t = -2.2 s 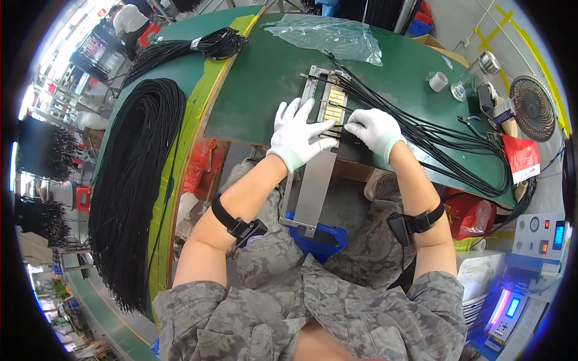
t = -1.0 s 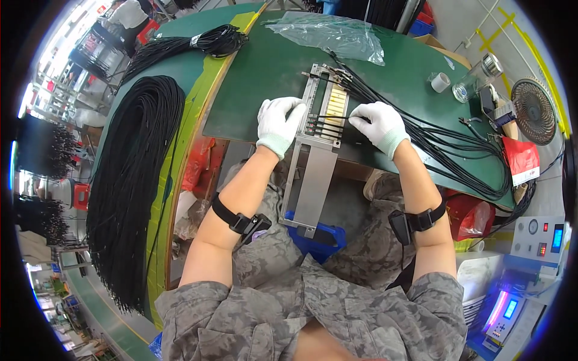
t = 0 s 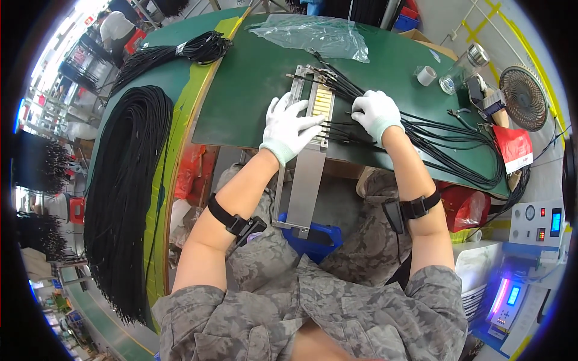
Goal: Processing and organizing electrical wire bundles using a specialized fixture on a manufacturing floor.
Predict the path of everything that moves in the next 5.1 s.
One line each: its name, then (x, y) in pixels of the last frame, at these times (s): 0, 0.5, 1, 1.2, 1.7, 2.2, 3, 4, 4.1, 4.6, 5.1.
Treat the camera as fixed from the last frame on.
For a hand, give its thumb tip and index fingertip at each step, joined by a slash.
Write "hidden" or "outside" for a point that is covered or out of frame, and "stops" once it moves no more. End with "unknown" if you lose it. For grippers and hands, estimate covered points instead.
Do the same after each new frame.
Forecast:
black cable with metal tip: (351, 100) (319, 113) (330, 115) stops
black cable with metal tip: hidden hidden hidden hidden (345, 89) (322, 105) (301, 108) (323, 105) (323, 106) (328, 116) (328, 116)
black cable with metal tip: hidden hidden hidden hidden hidden hidden hidden hidden hidden (345, 94) (335, 101)
left hand: (319, 130)/(320, 120) (299, 109)/(293, 109) (286, 106)/(285, 105) (294, 107)/(293, 104) (320, 127)/(321, 115) (306, 103)/(298, 104) (307, 111)/(306, 112) (288, 103)/(286, 99) (288, 103)/(287, 99) (323, 122)/(322, 110) (295, 95)/(289, 101)
right hand: (355, 111)/(358, 107) (325, 117)/(325, 112) (343, 117)/(343, 114) (338, 116)/(340, 114) (351, 96)/(354, 93) (341, 111)/(341, 105) (319, 116)/(319, 111) (339, 110)/(341, 107) (338, 110)/(340, 107) (347, 98)/(352, 95) (345, 105)/(347, 101)

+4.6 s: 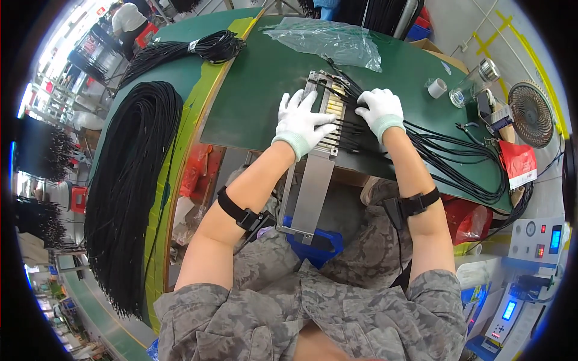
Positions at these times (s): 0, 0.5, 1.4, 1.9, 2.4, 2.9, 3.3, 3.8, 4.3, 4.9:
black cable with metal tip: (356, 101) (347, 108) (346, 113) (344, 114) (347, 127) stops
black cable with metal tip: hidden hidden hidden hidden (352, 106) (330, 115) (326, 112) (345, 116) (347, 116) (347, 123)
left hand: (333, 128)/(332, 115) (306, 99)/(300, 105) (301, 105)/(300, 100) (329, 124)/(330, 112) (329, 131)/(330, 120) (324, 122)/(319, 120) (320, 118)/(317, 121) (302, 107)/(298, 108) (302, 108)/(301, 107) (333, 132)/(333, 120)
right hand: (358, 105)/(363, 102) (356, 112)/(358, 108) (357, 117)/(359, 114) (352, 114)/(355, 111) (358, 111)/(360, 107) (332, 127)/(333, 120) (328, 125)/(330, 117) (351, 119)/(352, 115) (354, 116)/(355, 115) (359, 105)/(362, 103)

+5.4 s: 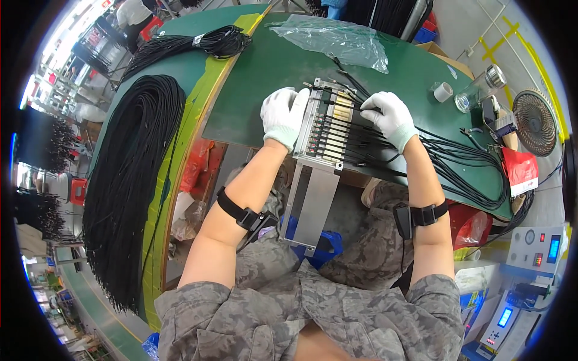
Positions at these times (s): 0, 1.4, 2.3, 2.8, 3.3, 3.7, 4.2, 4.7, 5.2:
black cable with metal tip: hidden hidden (367, 104) (351, 111) (351, 108) (346, 109) (350, 113) stops
black cable with metal tip: hidden hidden (338, 91) (338, 91) (338, 91) (338, 91) (343, 98) (347, 103) (357, 106)
left hand: (307, 95)/(300, 103) (318, 109)/(319, 101) (322, 108)/(320, 102) (312, 98)/(307, 99) (309, 100)/(305, 101) (309, 100)/(306, 100) (310, 90)/(312, 86) (299, 86)/(298, 82) (304, 95)/(301, 90)
right hand: (365, 114)/(368, 109) (355, 118)/(357, 115) (370, 104)/(374, 102) (355, 117)/(355, 109) (356, 108)/(357, 107) (353, 112)/(351, 108) (348, 106)/(346, 98) (351, 110)/(352, 104) (367, 108)/(368, 106)

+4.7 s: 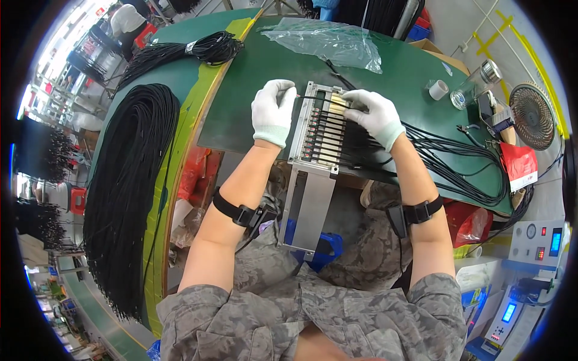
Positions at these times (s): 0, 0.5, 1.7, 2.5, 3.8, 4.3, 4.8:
left hand: (292, 90)/(291, 86) (298, 98)/(295, 93) (327, 100)/(321, 97) (306, 95)/(304, 88) (336, 110)/(332, 97) (299, 74)/(299, 86) (309, 87)/(305, 91)
right hand: (345, 112)/(346, 106) (362, 109)/(363, 107) (342, 108)/(345, 104) (356, 102)/(357, 99) (376, 95)/(378, 94) (373, 106)/(374, 100) (374, 100)/(375, 92)

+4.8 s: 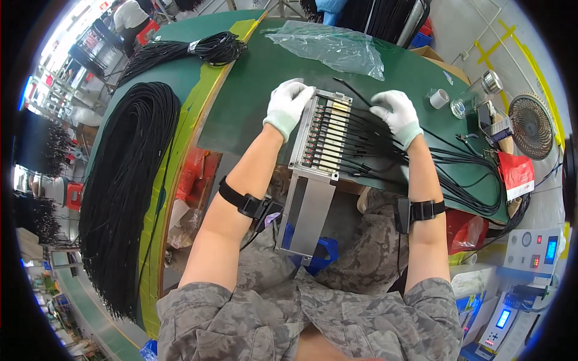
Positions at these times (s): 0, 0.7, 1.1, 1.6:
black cable with metal tip: (363, 109) (347, 102) (347, 102) (338, 108)
left hand: (310, 93)/(305, 97) (309, 94)/(305, 91) (305, 95)/(302, 92) (329, 115)/(330, 101)
right hand: (373, 107)/(375, 100) (353, 104)/(352, 99) (356, 102)/(355, 100) (353, 113)/(343, 106)

